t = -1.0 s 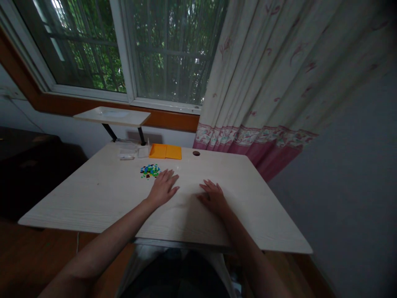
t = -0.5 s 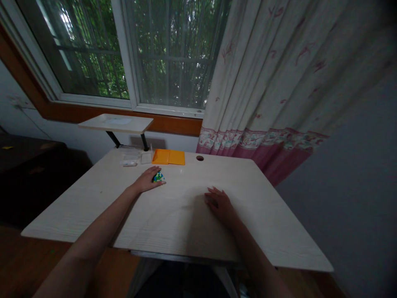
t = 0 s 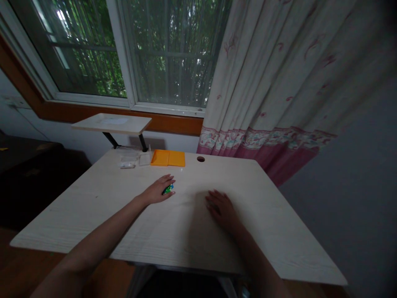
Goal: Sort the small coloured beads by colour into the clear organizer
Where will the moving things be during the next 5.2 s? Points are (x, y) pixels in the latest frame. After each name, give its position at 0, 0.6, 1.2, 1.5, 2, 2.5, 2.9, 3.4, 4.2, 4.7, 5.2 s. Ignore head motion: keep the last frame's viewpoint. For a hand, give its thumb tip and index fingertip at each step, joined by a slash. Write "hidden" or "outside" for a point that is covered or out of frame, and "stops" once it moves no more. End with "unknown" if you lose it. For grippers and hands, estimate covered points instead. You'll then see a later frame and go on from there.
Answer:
pile of small coloured beads: (168, 190) (201, 202) (201, 204) (196, 205) (193, 204) (194, 203) (194, 204) (196, 203) (192, 203) stops
orange hinged plastic box: (168, 158) (168, 158) (168, 158) (168, 158) (168, 159) (178, 159) (200, 165) (205, 165) (216, 174) (223, 176) (225, 172)
left hand: (173, 194)/(175, 183) (200, 207)/(204, 199) (198, 203)/(203, 199) (198, 197)/(202, 195) (194, 201)/(198, 199) (194, 202)/(198, 201) (194, 202)/(198, 200) (196, 207)/(201, 199) (195, 203)/(201, 196) (161, 171)/(160, 163) (153, 168)/(152, 161)
right hand: (210, 207)/(206, 199) (210, 208)/(206, 199) (209, 206)/(206, 198) (193, 174)/(188, 172) (179, 168)/(177, 167) (194, 166)/(192, 167) (216, 170)/(215, 170) (194, 177)/(194, 176) (230, 182)/(226, 180) (241, 185)/(238, 180) (237, 183)/(233, 180)

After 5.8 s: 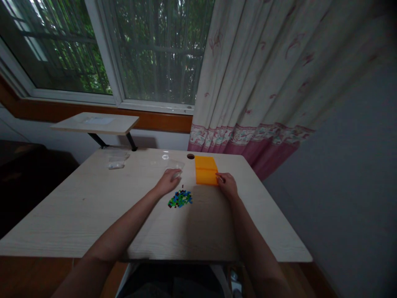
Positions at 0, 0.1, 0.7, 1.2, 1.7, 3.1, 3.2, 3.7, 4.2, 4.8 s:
clear hinged plastic box: (176, 169) (178, 171) (184, 173) stops
clear hinged plastic box: (118, 155) (118, 155) (118, 155) (118, 155) (115, 154) (167, 167) (166, 167) (168, 167) (170, 169) (182, 173)
left hand: (178, 178)/(180, 172) (175, 176)/(180, 171) (174, 180)/(177, 176) (149, 163)/(150, 157) (121, 154)/(121, 148) (168, 178)/(173, 173) (169, 180)/(173, 174) (170, 181)/(175, 176) (170, 178)/(178, 173) (152, 179)/(154, 178)

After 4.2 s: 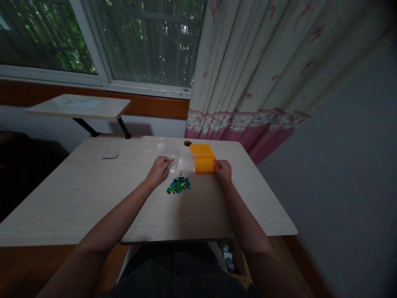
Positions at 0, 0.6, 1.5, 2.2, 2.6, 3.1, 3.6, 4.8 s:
orange hinged plastic box: (203, 158) (203, 158) (206, 157) (215, 158) stops
clear hinged plastic box: (186, 163) (186, 163) (188, 162) (196, 161) stops
clear hinged plastic box: (167, 156) (183, 160) stops
clear hinged plastic box: hidden (148, 155) (153, 156) (161, 158) (161, 159) (163, 159) (161, 158) (167, 160)
left hand: (167, 166)/(175, 160) (149, 167)/(151, 166) (159, 169)/(164, 167) (168, 170)/(172, 168) (169, 171)/(171, 169) (169, 169)/(173, 167) (170, 168)/(173, 161) unknown
right hand: (216, 165)/(214, 162) (217, 165)/(214, 162) (197, 173)/(196, 172) (208, 172)/(204, 168) (207, 171)/(203, 167) (206, 169)/(205, 167) stops

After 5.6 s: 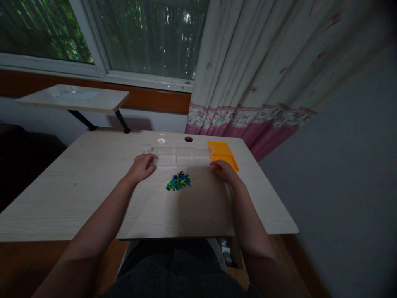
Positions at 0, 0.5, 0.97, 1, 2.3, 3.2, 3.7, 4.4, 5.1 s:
left hand: (152, 165)/(155, 160) (154, 166)/(158, 163) (155, 166)/(160, 163) (156, 166)/(160, 163) (158, 167)/(159, 165) (160, 169)/(161, 162) (175, 191)/(177, 172) (183, 188)/(180, 173) (176, 186)/(177, 179)
right hand: (215, 169)/(210, 165) (216, 169)/(212, 167) (211, 168)/(209, 167) (211, 168)/(209, 167) (212, 170)/(210, 169) (217, 170)/(213, 165) (193, 177)/(188, 171) (188, 175)/(182, 173) (184, 183)/(181, 179)

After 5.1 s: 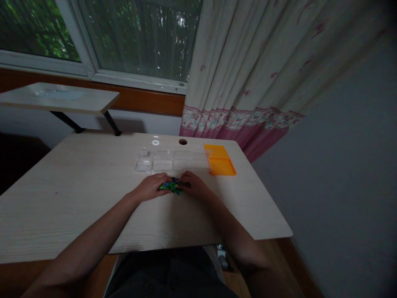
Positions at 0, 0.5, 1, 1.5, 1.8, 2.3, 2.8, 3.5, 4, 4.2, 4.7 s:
left hand: (170, 192)/(171, 183) (170, 189)/(170, 184) (169, 188)/(170, 184) (168, 186)/(170, 184) (168, 185)/(172, 183) (169, 184)/(172, 181) (168, 179)/(170, 181) stops
right hand: (179, 188)/(175, 183) (180, 185)/(176, 182) (177, 188)/(173, 184) (176, 188)/(174, 186) (176, 185)/(174, 183) (179, 180)/(177, 178) (179, 177)/(177, 176) (193, 165)/(192, 165) (189, 165)/(189, 164) (185, 169)/(182, 167) (174, 181)/(170, 177)

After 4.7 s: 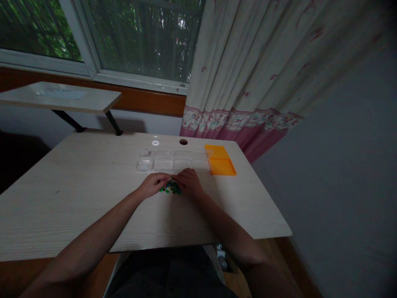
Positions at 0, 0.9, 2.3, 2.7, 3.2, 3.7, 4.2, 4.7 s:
left hand: (170, 179)/(172, 183) (169, 179)/(172, 179) (170, 191)/(169, 190) (172, 189)/(169, 190) (170, 178)/(168, 181) (166, 177)/(164, 180) (161, 191)/(161, 185) (166, 189)/(165, 187)
right hand: (174, 181)/(170, 177) (184, 171)/(182, 171) (191, 167)/(189, 167) (187, 170)/(185, 169) (173, 184)/(171, 179) (177, 178)/(176, 178) (187, 170)/(186, 170) (188, 168)/(187, 169)

